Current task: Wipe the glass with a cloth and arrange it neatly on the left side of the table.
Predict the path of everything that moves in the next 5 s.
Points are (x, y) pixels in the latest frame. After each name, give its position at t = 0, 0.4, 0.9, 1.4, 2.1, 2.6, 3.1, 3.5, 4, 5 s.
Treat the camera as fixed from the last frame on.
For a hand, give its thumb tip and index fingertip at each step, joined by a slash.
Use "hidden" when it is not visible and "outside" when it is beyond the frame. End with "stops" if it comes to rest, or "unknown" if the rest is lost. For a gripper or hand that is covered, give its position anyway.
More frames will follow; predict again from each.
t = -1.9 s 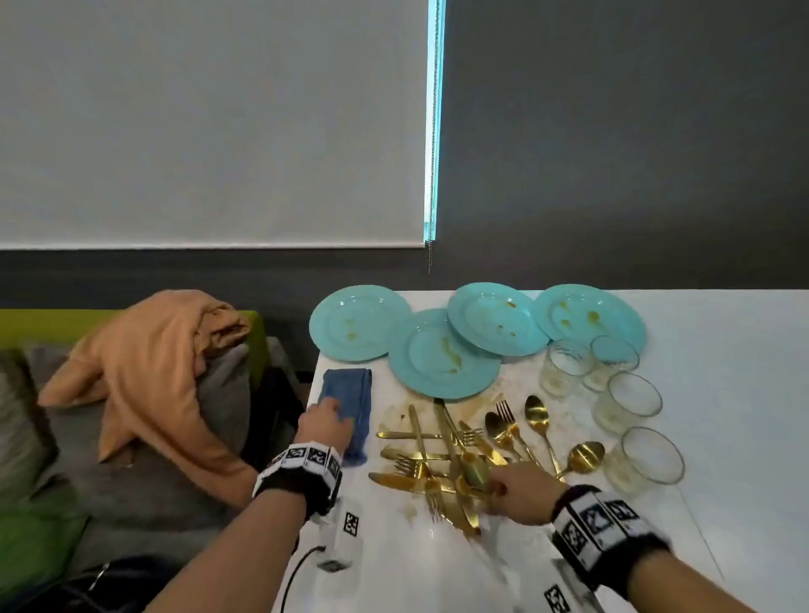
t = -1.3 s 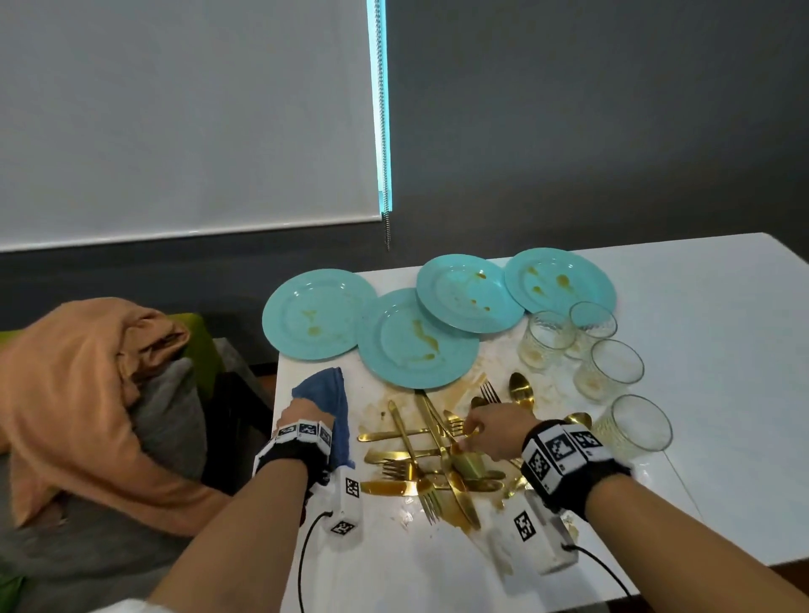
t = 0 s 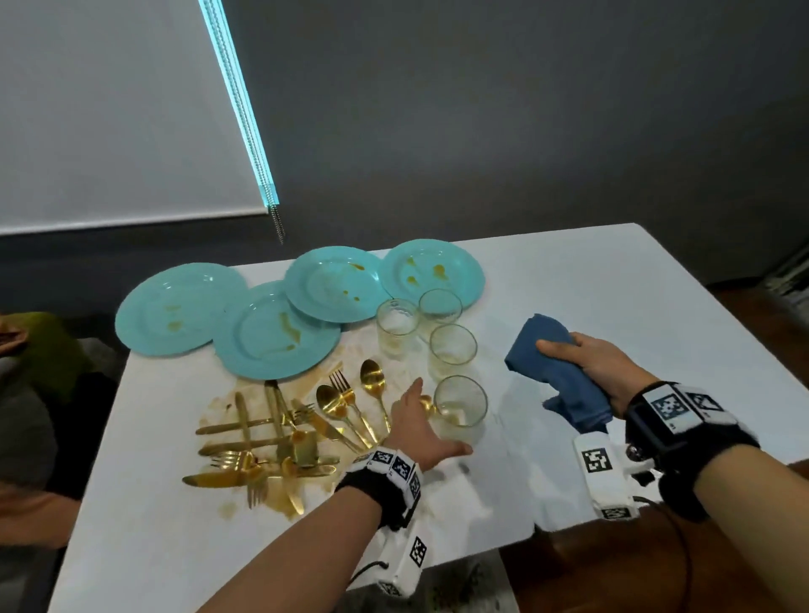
blue cloth: (556, 370) (588, 399) (539, 360) (580, 420) (568, 350) (585, 426) (570, 434) (578, 343) (527, 355) (504, 343)
clear gold-rimmed glass: (458, 406) (463, 404) (526, 390) (541, 381) (533, 384) (535, 389) (530, 393) (492, 362) (482, 398) (456, 383)
left hand: (473, 446)/(416, 380) (486, 425)/(439, 381) (552, 417)/(551, 357) (541, 422)/(543, 352) (539, 419)/(538, 353) (539, 424)/(539, 357) (538, 429)/(533, 360) (516, 395)/(484, 326) (491, 430)/(497, 358) (459, 411)/(467, 336)
right hand: (533, 346)/(544, 355) (562, 392)/(567, 389) (543, 407)/(533, 395) (545, 394)/(548, 407) (531, 383)/(516, 387) (524, 392)/(510, 391) (514, 387)/(509, 384) (564, 323)/(551, 321) (490, 423)/(481, 426) (465, 393)/(454, 398)

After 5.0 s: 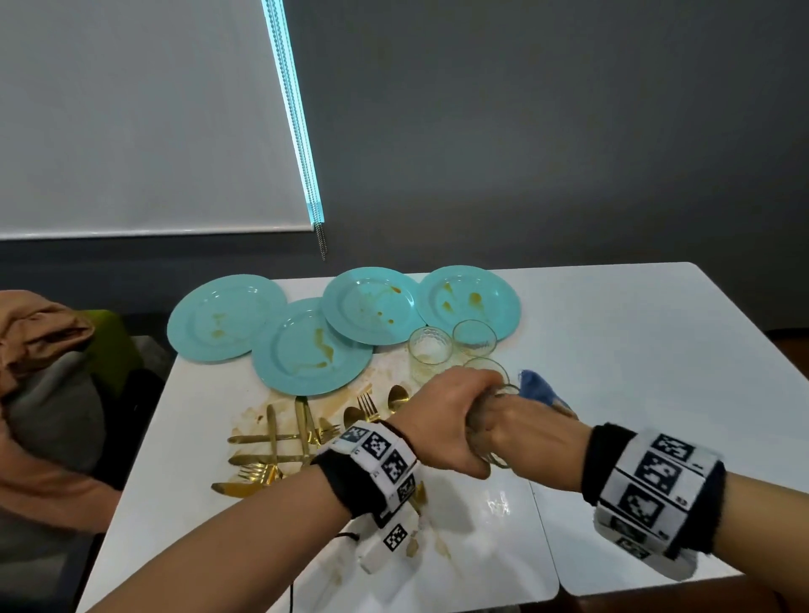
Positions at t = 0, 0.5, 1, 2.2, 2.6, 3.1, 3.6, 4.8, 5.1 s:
blue cloth: (538, 389) (523, 400) (464, 465) (365, 374) (376, 383) (412, 389) (579, 385) (589, 459) (513, 431)
clear gold-rimmed glass: (485, 426) (480, 422) (442, 421) (204, 374) (197, 376) stops
clear gold-rimmed glass: (485, 372) (485, 372) (485, 372) (485, 372) (485, 372) (485, 372) (485, 372) (555, 408) (483, 450)
left hand: (487, 457)/(501, 378) (477, 455)/(496, 382) (450, 452)/(459, 387) (231, 394)/(194, 360) (228, 387)/(182, 364) (249, 369)/(166, 347) (487, 432)/(445, 383) (555, 442)/(546, 389) (472, 481)/(488, 416)
right hand: (494, 439)/(481, 441) (464, 421)/(470, 411) (417, 407)/(404, 411) (343, 355)/(345, 341) (360, 361)/(358, 347) (394, 363)/(393, 361) (562, 358)/(562, 373) (535, 412)/(529, 421) (483, 467)/(458, 467)

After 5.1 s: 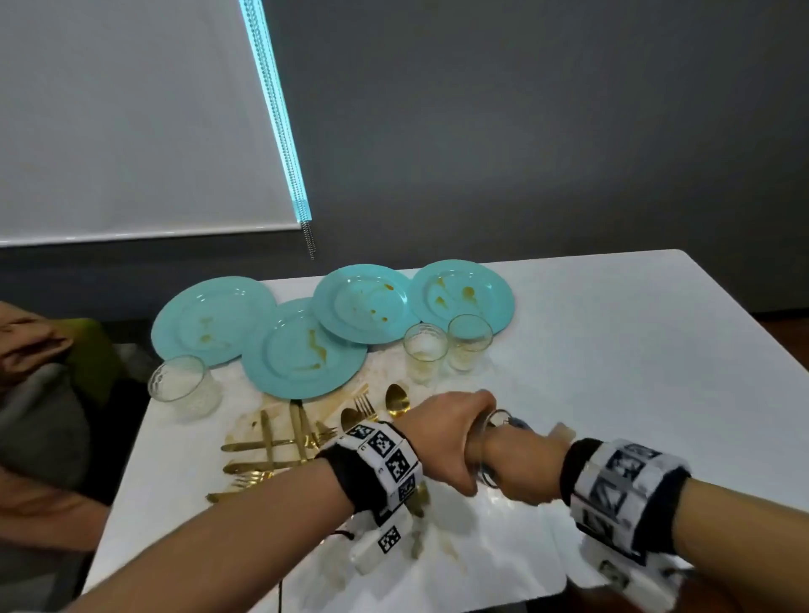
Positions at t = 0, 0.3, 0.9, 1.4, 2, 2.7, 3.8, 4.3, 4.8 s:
blue cloth: (516, 426) (460, 522) (453, 448) (488, 423) (476, 519) (389, 446) (394, 414) (421, 411) (541, 367)
clear gold-rimmed glass: (487, 447) (436, 474) (405, 487) (407, 439) (449, 466) (348, 431) (165, 436) stops
left hand: (476, 480)/(490, 412) (430, 509)/(436, 450) (404, 526)/(426, 444) (415, 482)/(402, 399) (460, 501)/(452, 443) (368, 472)/(350, 397) (205, 454)/(146, 427) (241, 402)/(159, 371) (437, 379)/(379, 340)
right hand: (487, 464)/(462, 465) (420, 472)/(414, 488) (412, 496)/(408, 495) (479, 387)/(458, 377) (437, 475)/(429, 483) (379, 413)/(365, 408) (383, 389)/(375, 384) (404, 393)/(403, 386) (528, 349)/(515, 345)

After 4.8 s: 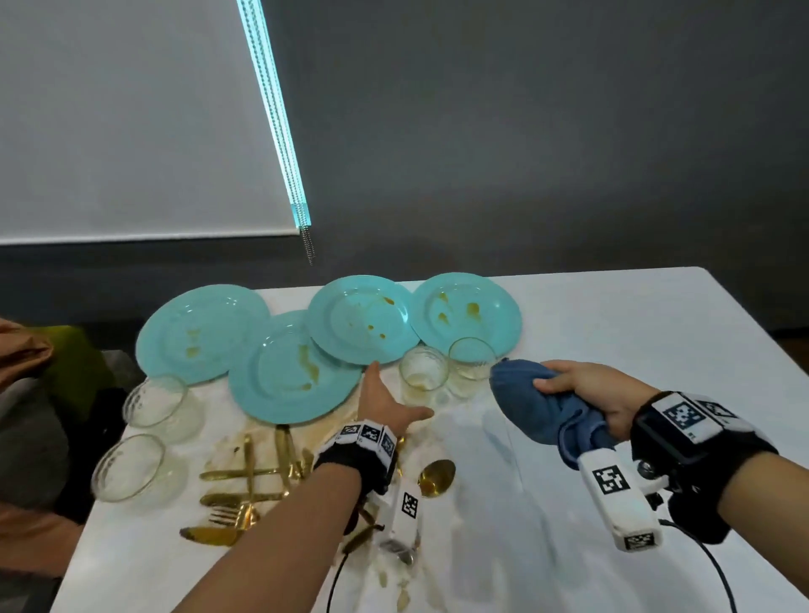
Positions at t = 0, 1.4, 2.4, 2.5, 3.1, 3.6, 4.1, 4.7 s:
blue cloth: (550, 408) (541, 461) outside (456, 518) (448, 524) (442, 609) (467, 520) outside
clear gold-rimmed glass: (423, 375) (471, 467) (418, 537) (410, 549) (402, 563) (418, 533) (416, 545) (421, 560)
left hand: (436, 410)/(375, 362) (466, 529)/(476, 434) (408, 597)/(429, 500) (395, 606)/(420, 507) outside/(416, 521) (412, 581)/(424, 484) (397, 606)/(422, 503) outside/(430, 511)
right hand: (536, 387)/(522, 382) (473, 495)/(455, 496) (402, 582)/(399, 589) outside/(363, 592) (391, 588)/(382, 572) (393, 537)/(376, 519) (439, 588)/(377, 588) (411, 582)/(394, 571)

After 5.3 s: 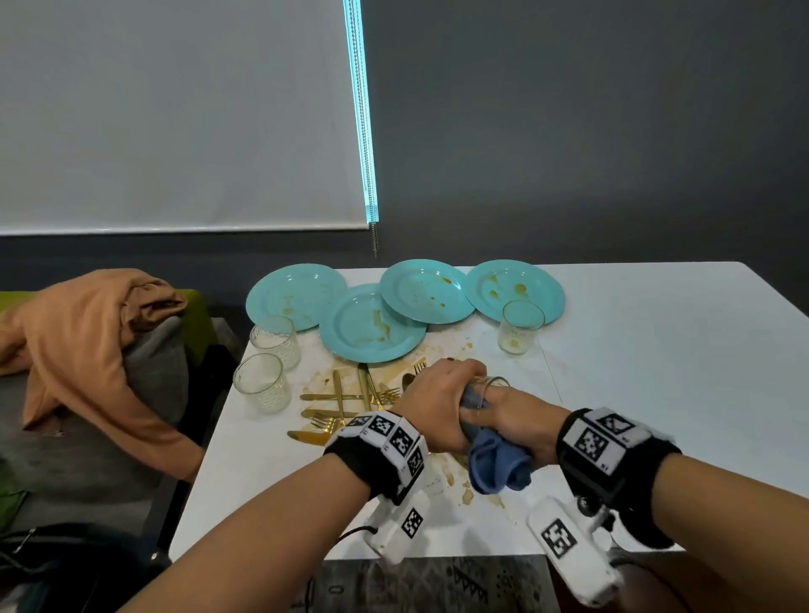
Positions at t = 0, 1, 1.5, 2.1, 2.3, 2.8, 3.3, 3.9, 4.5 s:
blue cloth: (496, 458) (527, 470) (506, 403) (489, 423) (493, 424) (499, 428) (495, 424) (540, 370) (625, 334)
clear gold-rimmed glass: (480, 407) (494, 419) (387, 415) (262, 432) (251, 433) stops
left hand: (479, 435)/(482, 371) (488, 455)/(496, 388) (394, 454)/(380, 385) (300, 450)/(248, 424) (287, 447)/(233, 428) (282, 442)/(229, 428) (291, 441)/(203, 424) (438, 348)/(407, 319) (541, 346)/(494, 316)
right hand: (456, 418)/(445, 415) (482, 425)/(470, 418) (487, 383)/(474, 379) (469, 400)/(462, 396) (474, 401)/(465, 400) (481, 405)/(471, 403) (475, 402)/(468, 399) (524, 350)/(515, 347) (612, 317)/(603, 313)

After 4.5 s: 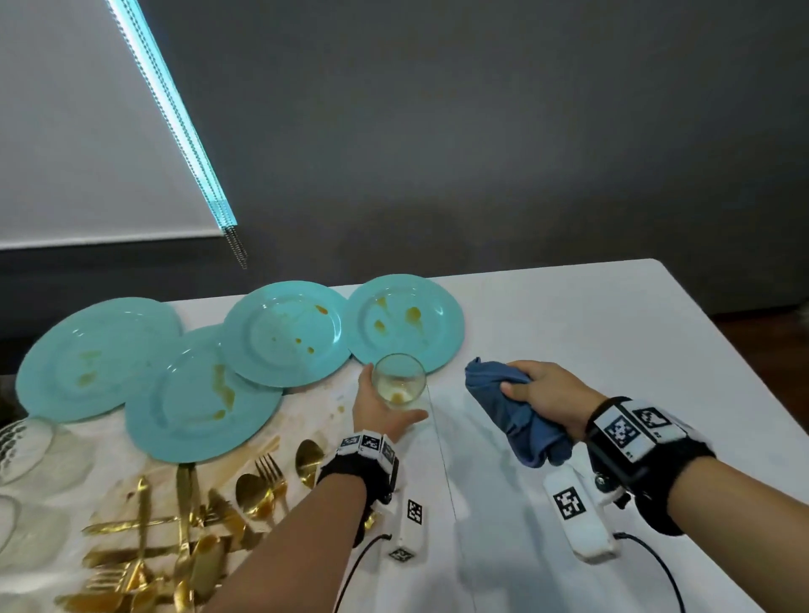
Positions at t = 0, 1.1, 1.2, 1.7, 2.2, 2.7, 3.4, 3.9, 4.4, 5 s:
blue cloth: (516, 412) outside outside outside outside outside outside outside outside outside
clear gold-rimmed glass: (399, 382) outside outside outside outside outside outside outside outside outside
left hand: (424, 411)/(371, 367) outside/(380, 588) outside/(356, 603) outside outside outside outside outside outside outside
right hand: (501, 387)/(491, 382) outside outside outside outside outside outside outside (270, 598)/(262, 568) (258, 600)/(252, 586)

